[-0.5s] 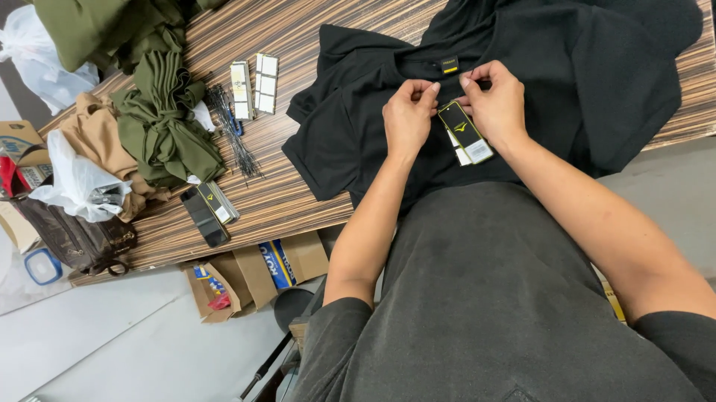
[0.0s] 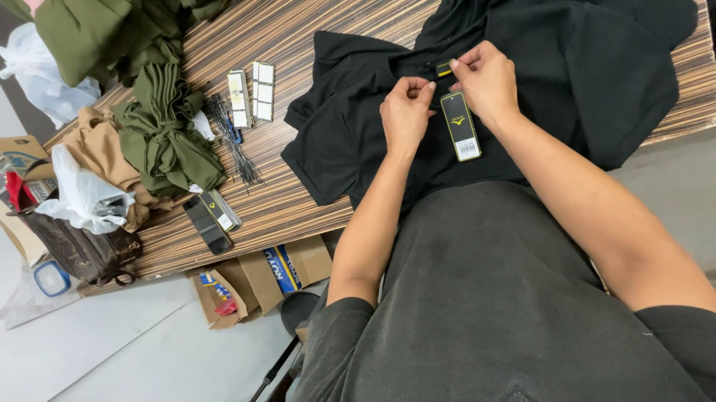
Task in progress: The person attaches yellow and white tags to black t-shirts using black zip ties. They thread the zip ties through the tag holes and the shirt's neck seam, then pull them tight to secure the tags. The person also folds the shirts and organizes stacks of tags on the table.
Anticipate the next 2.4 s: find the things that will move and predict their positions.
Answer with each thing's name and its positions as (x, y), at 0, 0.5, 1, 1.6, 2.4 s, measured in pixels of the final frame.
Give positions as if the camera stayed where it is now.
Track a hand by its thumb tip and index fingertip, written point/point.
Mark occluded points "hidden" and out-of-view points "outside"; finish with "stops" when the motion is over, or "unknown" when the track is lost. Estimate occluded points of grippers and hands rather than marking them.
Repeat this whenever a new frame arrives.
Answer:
left hand: (431, 84)/(431, 89) (431, 88)/(432, 98) (430, 90)/(430, 98) (434, 83)/(431, 85) (448, 50)/(446, 58)

